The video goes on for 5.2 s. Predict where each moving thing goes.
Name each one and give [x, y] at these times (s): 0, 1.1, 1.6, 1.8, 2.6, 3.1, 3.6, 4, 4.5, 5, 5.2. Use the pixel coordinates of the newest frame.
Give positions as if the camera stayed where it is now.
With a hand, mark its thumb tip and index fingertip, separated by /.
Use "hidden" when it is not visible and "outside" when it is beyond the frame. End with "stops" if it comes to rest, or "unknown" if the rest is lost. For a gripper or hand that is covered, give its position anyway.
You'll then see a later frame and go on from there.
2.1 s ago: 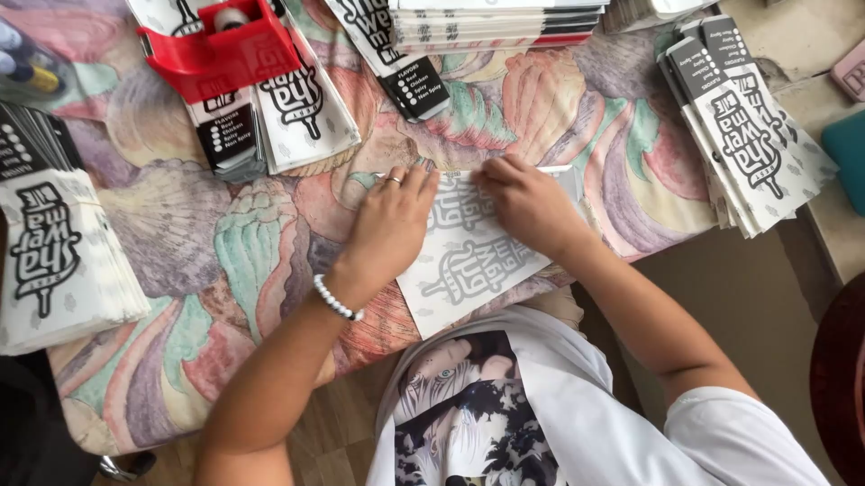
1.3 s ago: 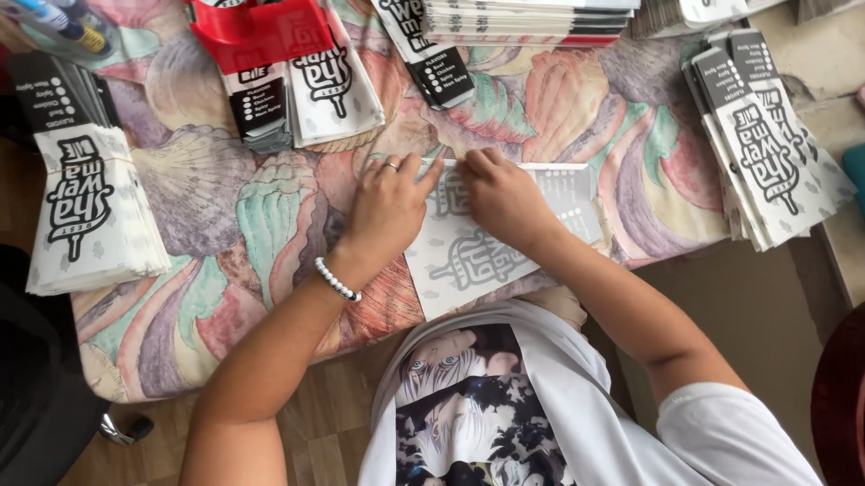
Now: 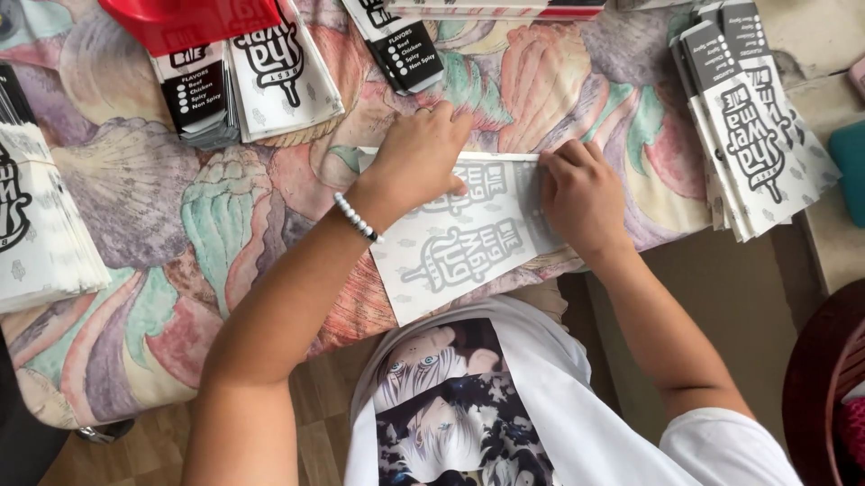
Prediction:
printed shawarma paper wrapper: [466, 225] [519, 84] [506, 156] [502, 157] [510, 168] [500, 175] [495, 175] [498, 174] stops
left hand: [459, 192]/[456, 142] [462, 146]/[459, 121] [425, 139]/[400, 64] [403, 135]/[403, 123] [405, 192]/[413, 193] [407, 203]/[412, 199] [407, 199]/[417, 202] [406, 204]/[417, 209] [406, 198]/[416, 209] [401, 199]/[408, 200] [405, 202]/[413, 206]
right hand: [547, 163]/[543, 165] [558, 107]/[553, 104] [514, 106]/[514, 109] [499, 96]/[508, 107] [451, 238]/[444, 218] [461, 210]/[454, 206] [469, 210]/[457, 205] [497, 209]/[489, 206] [541, 210]/[531, 204] [550, 214]/[540, 205] [496, 213]/[486, 210]

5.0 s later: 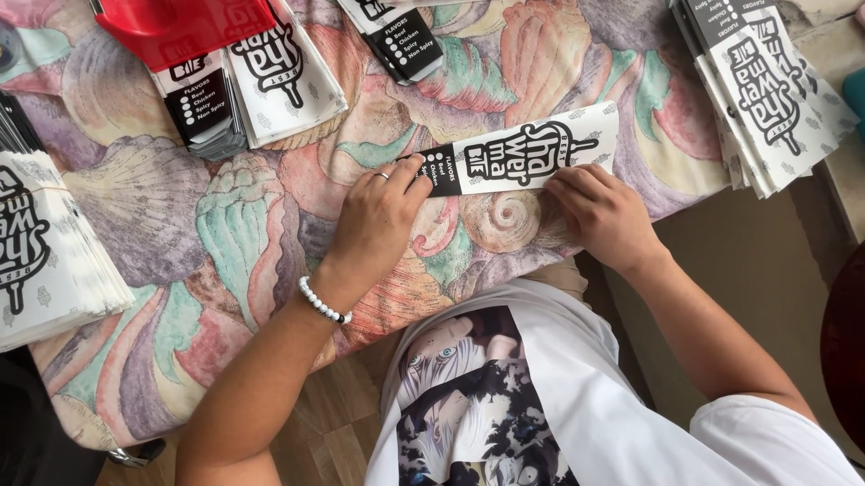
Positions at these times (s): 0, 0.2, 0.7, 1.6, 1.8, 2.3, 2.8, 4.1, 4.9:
left hand: [413, 194]/[419, 193] [417, 196]/[425, 199] [419, 202]/[429, 203] [413, 202]/[427, 198] [416, 202]/[428, 199] [415, 202]/[431, 200] [426, 203]/[435, 195] [425, 202]/[464, 185] [412, 200]/[442, 190]
right hand: [562, 193]/[552, 186] [509, 197]/[498, 196] [550, 191]/[537, 186] [567, 189]/[561, 189] [577, 188]/[571, 188] [580, 187]/[578, 188] [526, 165]/[505, 156] [591, 185]/[560, 179] [589, 189]/[578, 189]

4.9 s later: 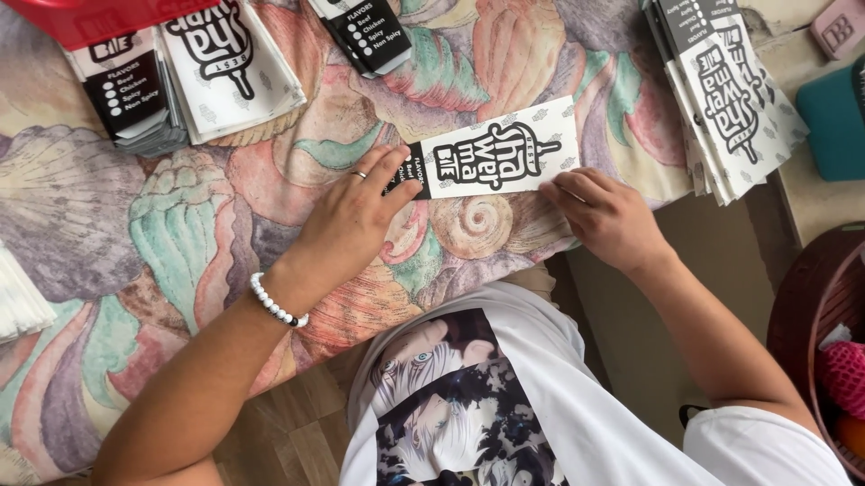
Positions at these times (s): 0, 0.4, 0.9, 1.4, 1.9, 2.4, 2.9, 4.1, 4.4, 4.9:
printed shawarma paper wrapper: [480, 157] [479, 159] [480, 157] [484, 158] [481, 161] [479, 156] [502, 166] [713, 97] [694, 104] [694, 104]
left hand: [379, 202]/[411, 193] [384, 200]/[423, 182] [388, 202]/[429, 197] [399, 203]/[435, 192] [395, 204]/[404, 171] [412, 193]/[403, 174] [439, 161]/[438, 157] outside outside outside
right hand: [562, 193]/[551, 193] [529, 196]/[509, 174] [550, 137]/[519, 118] [521, 211]/[503, 199] [546, 193]/[526, 169] [520, 120]/[530, 153] [481, 164]/[510, 90] [721, 57]/[717, 84] [624, 12]/outside outside

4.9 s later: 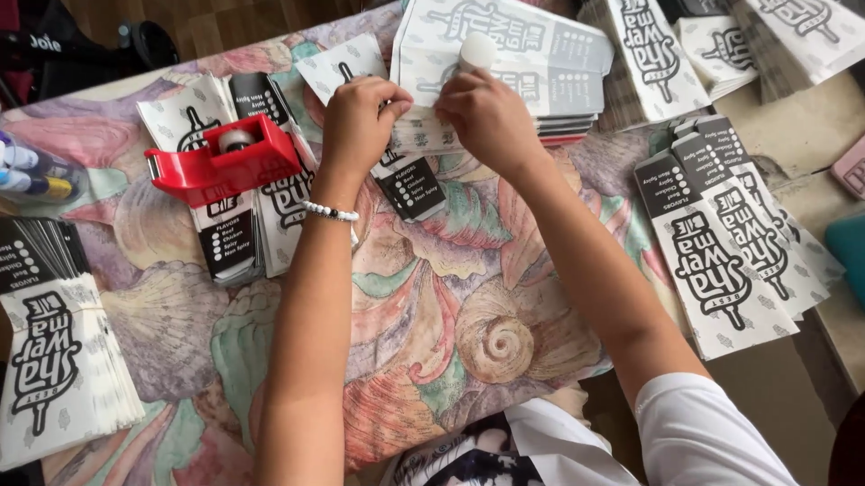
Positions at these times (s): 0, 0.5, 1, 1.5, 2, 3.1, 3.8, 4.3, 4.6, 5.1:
printed shawarma paper wrapper: [503, 54] [506, 56] [507, 66] [505, 70] [510, 74] [509, 75] [499, 70] [508, 111] [515, 142] [530, 209]
small white round container: [477, 51] [477, 51] [477, 51] [477, 51] [477, 51] hidden hidden [490, 50] [491, 47] [499, 61]
left hand: [410, 104]/[411, 104] [416, 106]/[400, 87] [431, 112]/[413, 86] [423, 111]/[413, 104] [428, 106]/[396, 78] [420, 102]/[408, 74] [424, 96]/[419, 85] unknown
right hand: [435, 108]/[434, 112] [438, 112]/[450, 106] [453, 93]/[471, 76] [433, 115]/[437, 112] [429, 118]/[445, 111] [433, 105]/[444, 104] unknown

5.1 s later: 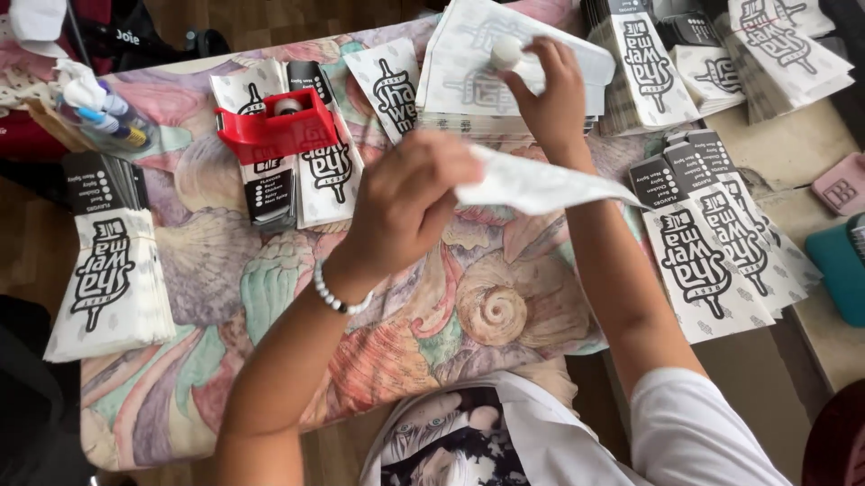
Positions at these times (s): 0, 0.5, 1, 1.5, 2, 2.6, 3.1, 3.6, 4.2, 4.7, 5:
printed shawarma paper wrapper: [527, 185] [501, 264] [479, 219] [480, 228] [484, 242] [492, 216] [503, 230] [484, 238] [470, 302] stops
small white round container: [507, 54] [492, 65] [492, 65] hidden hidden hidden hidden hidden hidden hidden hidden
left hand: [459, 174]/[473, 169] [423, 271]/[438, 271] [398, 248]/[405, 209] [420, 235]/[412, 242] [420, 243]/[418, 241] [413, 238]/[426, 231] [422, 244]/[437, 244] [423, 250]/[436, 248] [401, 312]/[413, 283] [409, 249]/[415, 245] [406, 251]/[412, 249]
right hand: [501, 79]/[523, 62] [569, 236]/[526, 248] [550, 244]/[558, 192] [549, 221]/[580, 182] [549, 239]/[583, 191] [566, 232]/[578, 218] [557, 230]/[577, 208] [516, 199]/[524, 185] [488, 226]/[491, 225] [457, 248]/[453, 245] [459, 249]/[458, 248]

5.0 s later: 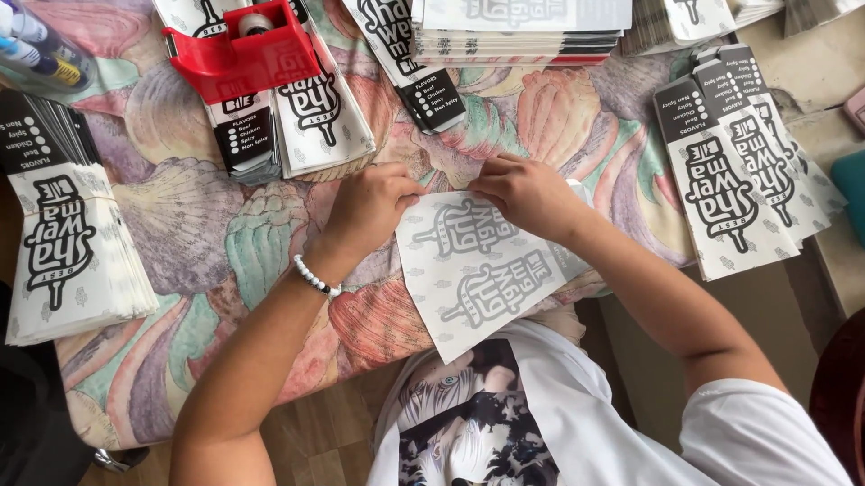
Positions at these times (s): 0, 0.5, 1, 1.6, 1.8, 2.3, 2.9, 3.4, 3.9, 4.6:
printed shawarma paper wrapper: [487, 259] [488, 263] [487, 265] [485, 263] [484, 262] [490, 263] [498, 266] [504, 259] stops
left hand: [415, 200]/[421, 197] [406, 198]/[417, 200] [404, 200]/[409, 209] [412, 200]/[414, 210] [406, 202]/[409, 210] [396, 208]/[408, 200] [426, 223]/[434, 200] [426, 224]/[438, 197] [423, 223]/[441, 198] [440, 217]/[472, 198]
right hand: [476, 195]/[475, 194] [488, 189]/[485, 195] [486, 201]/[469, 197] [484, 206]/[459, 200] [484, 206]/[451, 202] [480, 203]/[449, 202] [482, 203]/[454, 203] [559, 180]/[542, 185] [563, 196]/[529, 186] [560, 196]/[506, 190]

